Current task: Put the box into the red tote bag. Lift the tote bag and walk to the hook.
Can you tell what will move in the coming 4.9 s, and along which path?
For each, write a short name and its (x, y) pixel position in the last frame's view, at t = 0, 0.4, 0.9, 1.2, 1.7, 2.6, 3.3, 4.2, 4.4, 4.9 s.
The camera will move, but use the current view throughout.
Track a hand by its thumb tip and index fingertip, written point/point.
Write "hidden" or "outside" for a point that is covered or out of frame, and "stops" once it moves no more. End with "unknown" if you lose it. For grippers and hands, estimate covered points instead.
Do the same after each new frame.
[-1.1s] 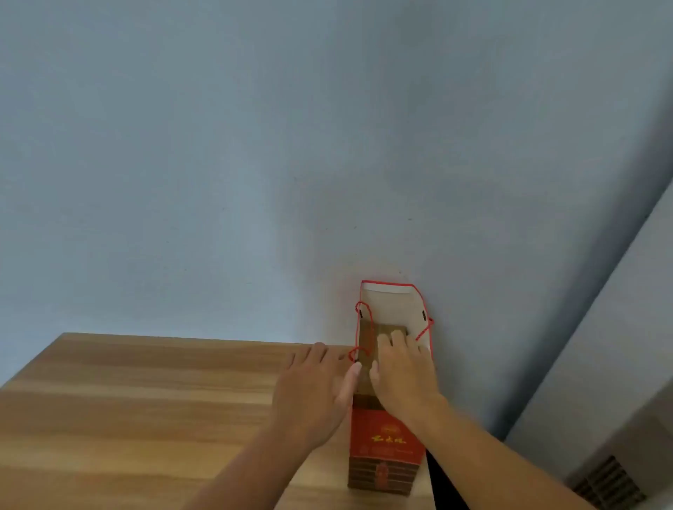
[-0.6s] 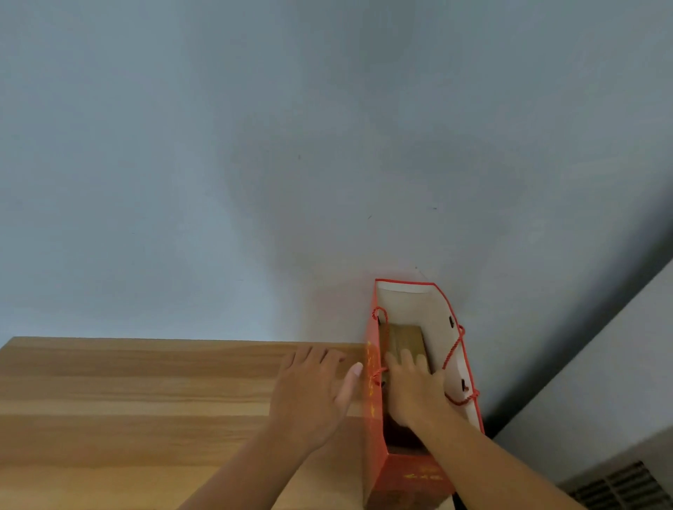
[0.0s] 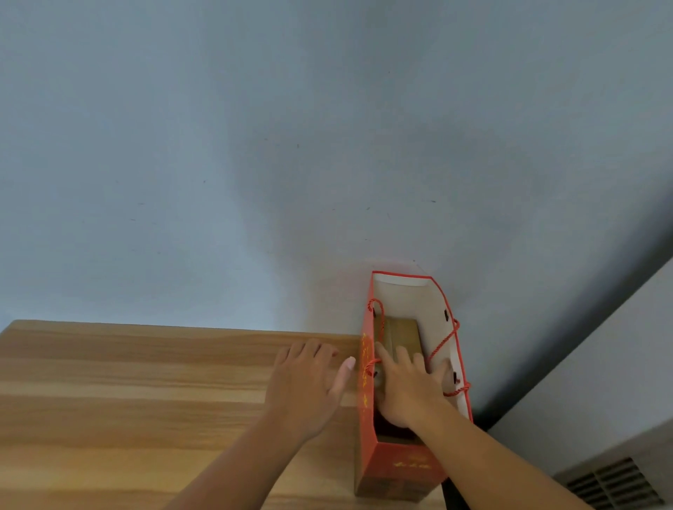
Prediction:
brown cardboard box: (400, 352) (400, 352) (400, 352) (419, 401) (406, 409) (417, 402) (325, 428) outside hidden hidden
red paper tote bag: (408, 431) (408, 431) (407, 419) (408, 426) (406, 420) (386, 431) (303, 453) outside hidden hidden
left hand: (351, 359)/(338, 351) (345, 364)/(332, 355) (401, 348)/(376, 326) (440, 331)/(409, 306) (408, 313)/(406, 321) (373, 297)/(380, 292) (267, 324)/(278, 315) unknown
right hand: (376, 389)/(377, 335) (373, 393)/(371, 361) (402, 307)/(400, 302) (414, 282)/(405, 282) (416, 320)/(418, 316) (406, 299)/(406, 298) (298, 321)/(303, 325) unknown

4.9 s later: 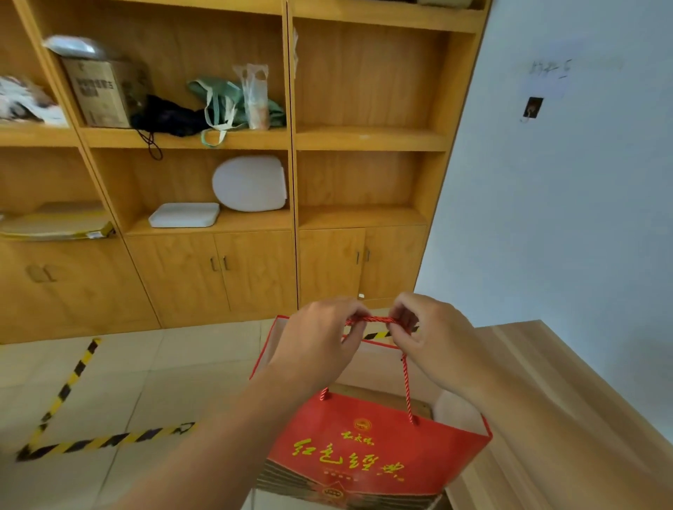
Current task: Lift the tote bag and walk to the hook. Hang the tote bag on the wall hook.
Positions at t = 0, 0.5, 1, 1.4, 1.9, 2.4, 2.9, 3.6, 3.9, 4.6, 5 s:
brown cardboard box: (379, 400) (339, 270) (309, 213) (300, 193) (321, 183) (368, 172) (392, 160) hidden hidden hidden hidden
red paper tote bag: (363, 436) (329, 279) (303, 219) (293, 196) (316, 183) (361, 176) (384, 172) (405, 167) (425, 160) (468, 141) (479, 143)
left hand: (362, 320)/(370, 317) (319, 228)/(323, 227) (302, 185)/(306, 185) (297, 169)/(299, 169) (320, 163)/(320, 164) (368, 154)/(370, 155) (404, 148)/(406, 146) (432, 138)/(434, 138) (450, 134)/(452, 133) (492, 116)/(494, 114) (505, 114)/(505, 112)
right hand: (389, 323)/(390, 328) (336, 229)/(338, 230) (313, 186)/(314, 186) (307, 172)/(308, 171) (328, 164)/(329, 163) (380, 161)/(380, 161) (416, 155)/(414, 153) (442, 146)/(440, 145) (461, 139)/(458, 138) (503, 119)/(500, 119) (518, 115)/(516, 115)

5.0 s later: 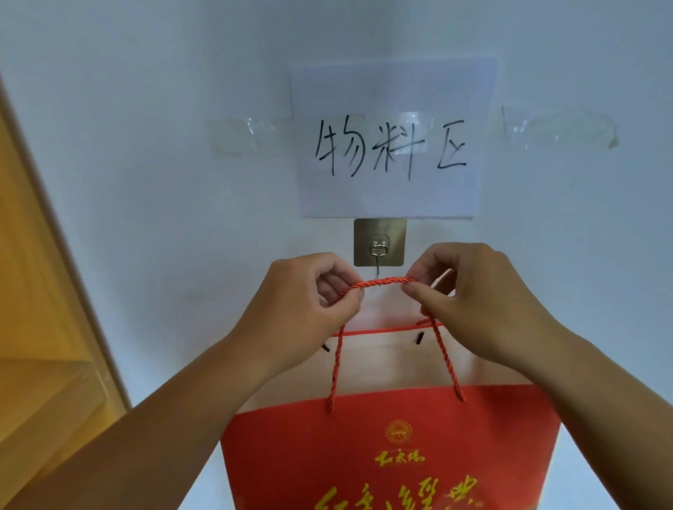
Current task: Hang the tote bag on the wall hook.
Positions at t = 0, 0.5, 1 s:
red paper tote bag: (391, 442) (374, 416) (386, 435)
left hand: (359, 291)/(361, 286) (350, 280)/(348, 276) (372, 308)/(364, 309)
right hand: (404, 282)/(411, 289) (389, 273)/(397, 280) (383, 303)/(398, 313)

